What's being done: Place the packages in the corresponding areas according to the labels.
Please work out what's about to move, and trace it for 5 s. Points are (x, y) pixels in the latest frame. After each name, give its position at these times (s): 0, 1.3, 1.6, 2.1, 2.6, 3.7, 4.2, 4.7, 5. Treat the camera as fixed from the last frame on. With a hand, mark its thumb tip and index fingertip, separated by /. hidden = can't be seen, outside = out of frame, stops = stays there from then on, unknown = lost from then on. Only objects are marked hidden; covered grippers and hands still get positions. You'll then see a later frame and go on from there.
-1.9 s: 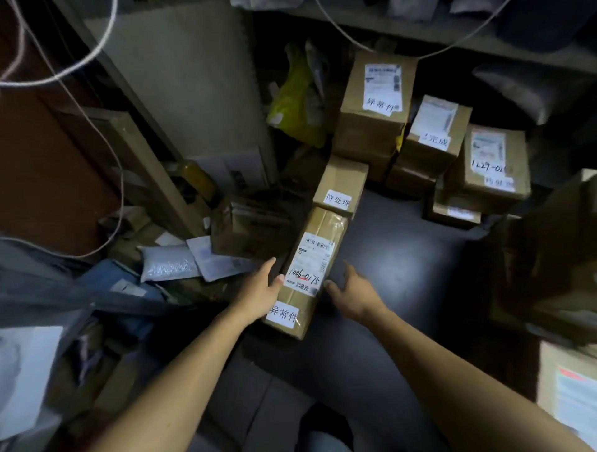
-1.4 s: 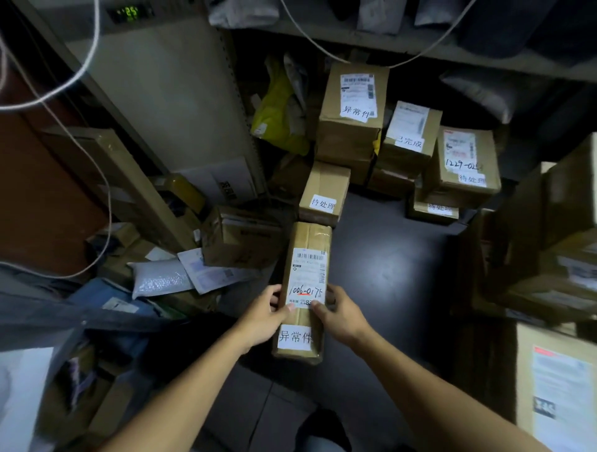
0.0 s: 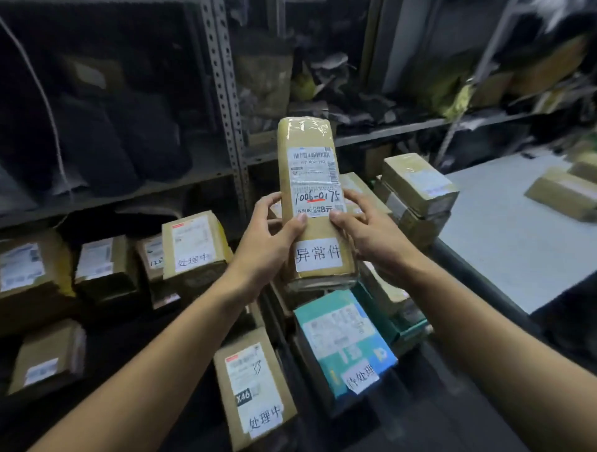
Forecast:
long narrow taped box marked 1006-0175 (异常件): (314, 200) (441, 211) (485, 231) (502, 287) (470, 298) (460, 295) (463, 302) stops
left hand: (304, 211)/(284, 190) (449, 220)/(424, 199) (506, 244)/(470, 220) (523, 301)/(481, 280) (488, 315)/(459, 299) (466, 293)/(452, 286) (450, 218)/(445, 213) (188, 206)/(189, 195) outside/(0, 265)
right hand: (330, 213)/(331, 191) (467, 216)/(465, 197) (516, 238)/(513, 216) (534, 289)/(524, 267) (497, 296)/(481, 289) (472, 287)/(463, 281) (450, 219)/(441, 211) (210, 205)/(204, 194) (29, 266)/(29, 257)

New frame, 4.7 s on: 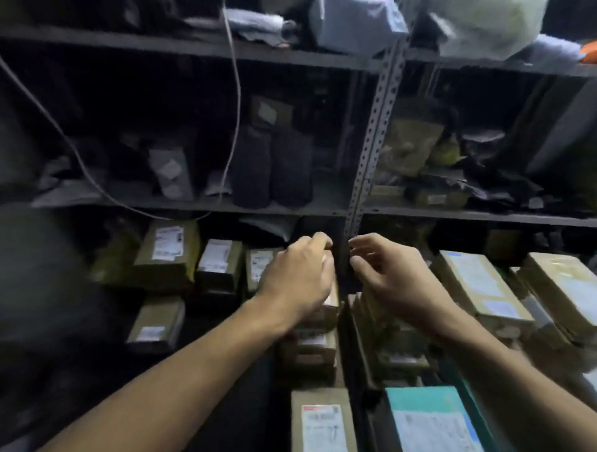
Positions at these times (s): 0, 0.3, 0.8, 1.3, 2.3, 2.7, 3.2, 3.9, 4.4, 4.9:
small plain cardboard box labelled 待处理: (156, 324) (156, 324) (156, 324) (155, 333) (258, 308) (377, 338) (427, 398) (439, 405) (435, 400) (435, 400)
left hand: (331, 253)/(332, 242) (164, 260)/(169, 251) (112, 322)/(112, 316) (133, 344)/(130, 332) (236, 323)/(223, 297) (373, 361)/(357, 328) (439, 431)/(415, 396) (436, 417)/(414, 369) (220, 297)/(220, 278) (122, 252)/(111, 248)
right hand: (352, 259)/(346, 245) (191, 261)/(191, 252) (157, 322)/(168, 312) (155, 341)/(161, 330) (273, 325)/(267, 301) (413, 362)/(398, 330) (466, 425)/(454, 387) (463, 393)/(467, 350) (226, 314)/(236, 278) (167, 251)/(184, 247)

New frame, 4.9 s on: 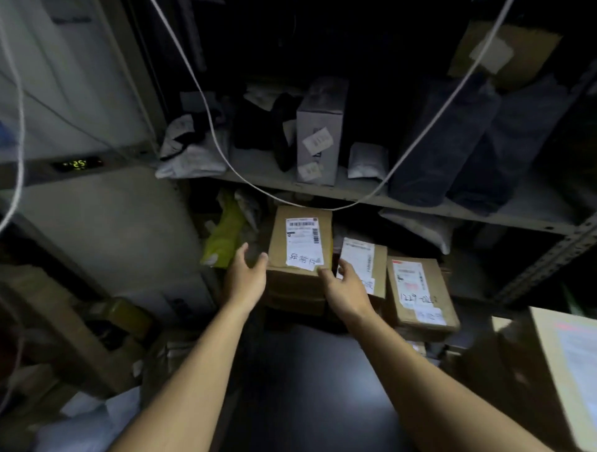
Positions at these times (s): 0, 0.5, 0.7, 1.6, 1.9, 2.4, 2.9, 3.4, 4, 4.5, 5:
wide creased cardboard box labelled 异常件: (301, 245) (290, 249) (290, 281) hidden hidden hidden hidden hidden outside outside outside
left hand: (262, 252)/(246, 242) (264, 264)/(265, 262) (259, 299)/(255, 293) unknown
right hand: (322, 263)/(335, 255) (306, 269)/(317, 258) (315, 300)/(321, 288) unknown

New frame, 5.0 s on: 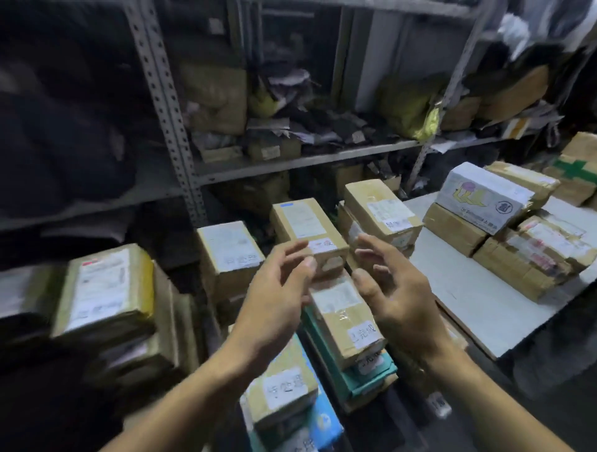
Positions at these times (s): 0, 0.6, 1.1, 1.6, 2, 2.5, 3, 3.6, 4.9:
small cardboard box with white label 已完成: (23, 296) (23, 296) (18, 298) (28, 286) outside (68, 244) (272, 231) (402, 284) (423, 294)
left hand: (309, 257)/(315, 239) outside outside outside outside outside (235, 252)/(219, 237) (405, 281)/(381, 267) (334, 262)/(328, 245)
right hand: (356, 271)/(358, 234) outside outside/(31, 300) outside/(3, 298) outside (7, 271)/(52, 256) (295, 241)/(287, 245) (453, 293)/(445, 295) (388, 260)/(388, 228)

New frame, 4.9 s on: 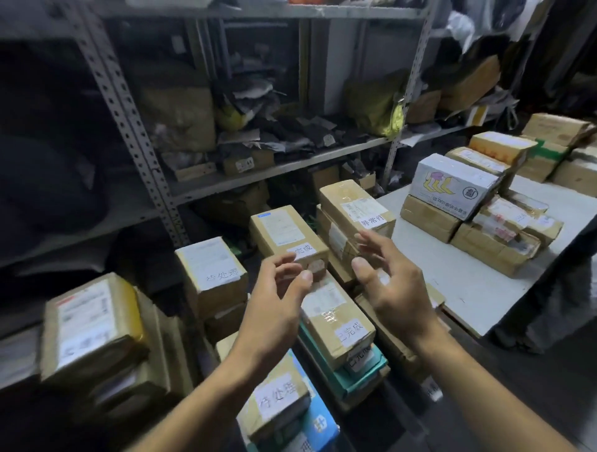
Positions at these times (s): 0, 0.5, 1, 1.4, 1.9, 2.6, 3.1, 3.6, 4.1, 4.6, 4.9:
cardboard box marked 1229-0253 (待处理): (94, 314) (94, 314) (94, 314) (85, 316) (70, 308) outside outside (185, 317) (250, 353) (252, 352) (248, 355)
left hand: (307, 269)/(300, 253) outside outside outside outside outside outside (112, 373)/(129, 335) (223, 400)/(207, 378) (225, 393)/(207, 368) (204, 393)/(180, 354)
right hand: (357, 261)/(356, 230) outside outside/(32, 347) (26, 355)/(82, 305) (10, 344)/(65, 304) outside outside/(7, 287) (212, 329)/(213, 278) (286, 353)/(274, 308) (283, 348)/(278, 307) (279, 344)/(277, 300)

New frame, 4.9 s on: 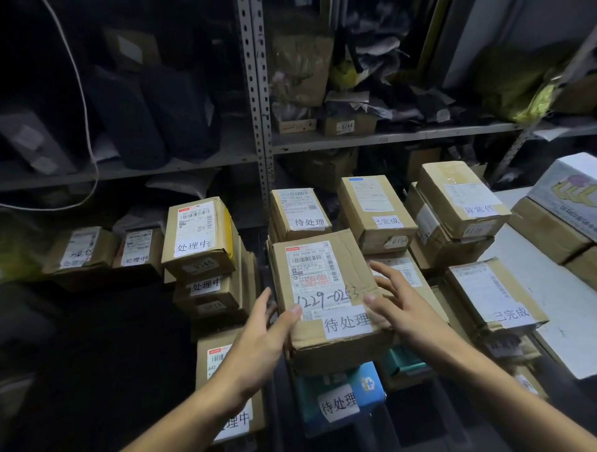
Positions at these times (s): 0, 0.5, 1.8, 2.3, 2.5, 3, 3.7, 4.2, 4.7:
dented cardboard box with black handwriting (处理中): (80, 251) (80, 251) (76, 250) (31, 287) (12, 306) (51, 396) (202, 371) (195, 375) (179, 378)
left hand: (298, 306)/(270, 276) (242, 276)/(218, 232) (53, 263)/(55, 263) (1, 311)/(2, 309) outside (0, 451)/outside (173, 413)/(164, 405) (170, 398)/(155, 373) (150, 384)/(131, 353)
right hand: (365, 294)/(366, 257) (301, 260)/(310, 203) (87, 255)/(100, 247) (53, 280)/(61, 277) (49, 299)/(52, 293) (108, 388)/(113, 379) (248, 372)/(250, 360) (227, 375)/(255, 331) (180, 368)/(204, 316)

